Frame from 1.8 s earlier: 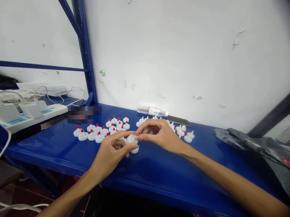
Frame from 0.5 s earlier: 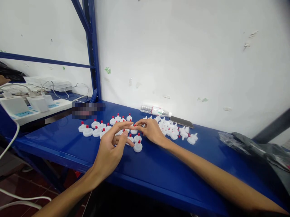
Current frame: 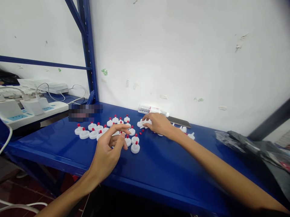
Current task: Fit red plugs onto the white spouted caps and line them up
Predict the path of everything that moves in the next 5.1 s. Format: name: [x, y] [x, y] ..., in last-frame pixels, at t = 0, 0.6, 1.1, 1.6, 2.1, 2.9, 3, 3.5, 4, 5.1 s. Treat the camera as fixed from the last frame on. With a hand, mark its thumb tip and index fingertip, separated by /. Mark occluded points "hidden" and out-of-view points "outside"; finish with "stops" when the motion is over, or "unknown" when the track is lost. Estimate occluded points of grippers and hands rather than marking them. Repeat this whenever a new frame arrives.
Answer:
white spouted cap: [147, 122] [141, 122] [135, 132] [133, 134] [133, 138] [140, 118] [138, 120] [134, 125] stops
white spouted cap: hidden hidden hidden hidden hidden hidden hidden [140, 124] [142, 120] [134, 135]
left hand: [125, 132]/[129, 129] [135, 137]/[131, 121] [135, 138]/[131, 129] [136, 138]/[132, 131] [136, 140]/[134, 135] [127, 130]/[128, 123] [126, 130]/[128, 124] [125, 132]/[128, 127] [126, 132]/[129, 129] [137, 139]/[134, 127]
right hand: [144, 124]/[143, 121] [140, 123]/[139, 119] [142, 126]/[142, 126] [140, 121]/[140, 122] [134, 131]/[133, 133] [138, 115]/[139, 115] [136, 117]/[137, 116] [134, 117]/[136, 116] [143, 118]/[144, 118] [151, 132]/[148, 132]

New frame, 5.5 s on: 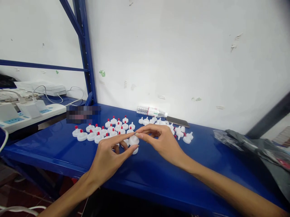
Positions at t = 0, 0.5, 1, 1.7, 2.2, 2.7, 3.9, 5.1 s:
white spouted cap: [134, 140] [148, 142] stops
white spouted cap: hidden hidden hidden hidden hidden hidden [134, 140] [153, 164]
small red plug: [135, 134] [148, 138] [149, 135] stops
small red plug: [140, 132] [140, 132] [140, 132] [132, 116] [130, 121] stops
left hand: [136, 144]/[135, 132] [128, 137]/[131, 131] [125, 137]/[130, 134] [124, 136]/[129, 135] [124, 137]/[129, 135] [124, 136]/[129, 136] [134, 148]/[135, 135] [154, 169]/[158, 163]
right hand: [138, 135]/[135, 135] [147, 138]/[146, 138] [143, 129]/[142, 128] [133, 119]/[132, 117] [130, 122]/[129, 122] [130, 125]/[129, 118] [152, 123]/[152, 127] [174, 130]/[173, 130]

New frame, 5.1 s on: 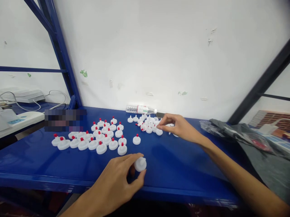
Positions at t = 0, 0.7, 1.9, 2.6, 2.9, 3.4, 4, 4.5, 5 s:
white spouted cap: [140, 164] [140, 164] [141, 144] stops
white spouted cap: hidden hidden [144, 129] [138, 160] [137, 157] [139, 161] stops
small red plug: [157, 127] [138, 157] [142, 139] stops
small red plug: hidden hidden hidden [153, 137] [153, 136] [152, 135] [151, 134] [138, 152] [140, 152]
left hand: [142, 169]/[146, 162] [144, 167]/[137, 174] [138, 162]/[141, 166] [141, 162]/[141, 148] [140, 161]/[142, 150] [140, 166]/[145, 154] [140, 166]/[144, 154] [138, 164]/[137, 142] [139, 164]/[138, 142]
right hand: [159, 127]/[159, 127] [140, 163]/[138, 160] [148, 132]/[141, 130] [146, 165]/[137, 165] [152, 136]/[148, 136] [152, 138]/[152, 138] [152, 134]/[150, 137] [141, 155]/[137, 154] [143, 154]/[137, 154]

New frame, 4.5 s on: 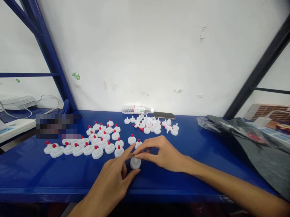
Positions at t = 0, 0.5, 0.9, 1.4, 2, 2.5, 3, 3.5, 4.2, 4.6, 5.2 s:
white spouted cap: [135, 163] [136, 162] [136, 163] [136, 163] [148, 149] [135, 143] [129, 138] stops
white spouted cap: [127, 121] [127, 121] [127, 121] [127, 121] [127, 121] [127, 121] [127, 121] [126, 122] [133, 157] stops
small red plug: [135, 154] [136, 154] [135, 156] [138, 156] [146, 143] [137, 138] [129, 133] stops
left hand: [136, 167]/[134, 144] [137, 166]/[135, 143] [136, 167]/[135, 143] [134, 167]/[137, 144] [133, 163]/[138, 154] [133, 166]/[140, 163] [133, 168]/[141, 166] [133, 167]/[140, 164] [133, 161]/[135, 150] stops
right hand: [137, 157]/[133, 156] [139, 156]/[134, 157] [134, 159]/[138, 161] [136, 156]/[138, 161] [145, 146]/[148, 148] [131, 138]/[138, 137] [126, 131]/[132, 133] [125, 120]/[125, 119] [137, 129]/[135, 130] [141, 131]/[141, 132] [138, 138]/[137, 137]

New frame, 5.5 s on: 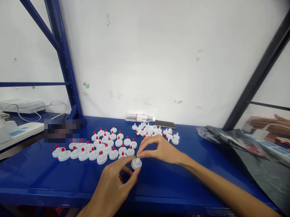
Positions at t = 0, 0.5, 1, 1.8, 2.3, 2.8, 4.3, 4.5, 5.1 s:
white spouted cap: [136, 163] [139, 136] [129, 135] stops
white spouted cap: hidden hidden hidden [134, 166] [128, 154] [128, 156] [138, 159] stops
white spouted cap: hidden hidden hidden hidden [147, 138] [147, 138] hidden [147, 137] [131, 162]
small red plug: [138, 156] [137, 130] [130, 131] stops
left hand: [138, 166]/[139, 157] [135, 164]/[136, 152] [134, 166]/[138, 156] [135, 167]/[139, 151] [133, 160]/[130, 150] [134, 159]/[130, 151] [134, 167]/[137, 153] [133, 164]/[135, 149] [135, 165]/[136, 152]
right hand: [139, 157]/[139, 156] [137, 131]/[136, 130] [132, 128]/[131, 124] [135, 160]/[132, 164] [136, 163]/[140, 165] [137, 173]/[135, 175] [134, 156]/[133, 147] [143, 135]/[143, 133] [132, 157]/[131, 158]

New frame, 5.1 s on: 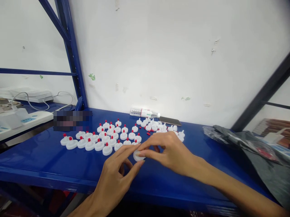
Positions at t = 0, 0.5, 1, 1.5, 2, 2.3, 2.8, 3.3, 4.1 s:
white spouted cap: [138, 156] [137, 153] [137, 153] [137, 152] [139, 155] [140, 153] [151, 142] stops
white spouted cap: hidden hidden hidden hidden hidden hidden hidden [164, 134] [136, 156]
small red plug: [148, 133] [149, 133] [143, 147] [144, 146] [144, 149] [144, 147] [150, 137] stops
right hand: [139, 150]/[137, 151] [152, 134]/[151, 137] [143, 150]/[142, 149] [145, 149]/[143, 147] [141, 153]/[140, 152] [142, 151]/[142, 150] [150, 139]/[148, 138] [165, 134]/[166, 133] [166, 126]/[165, 127]

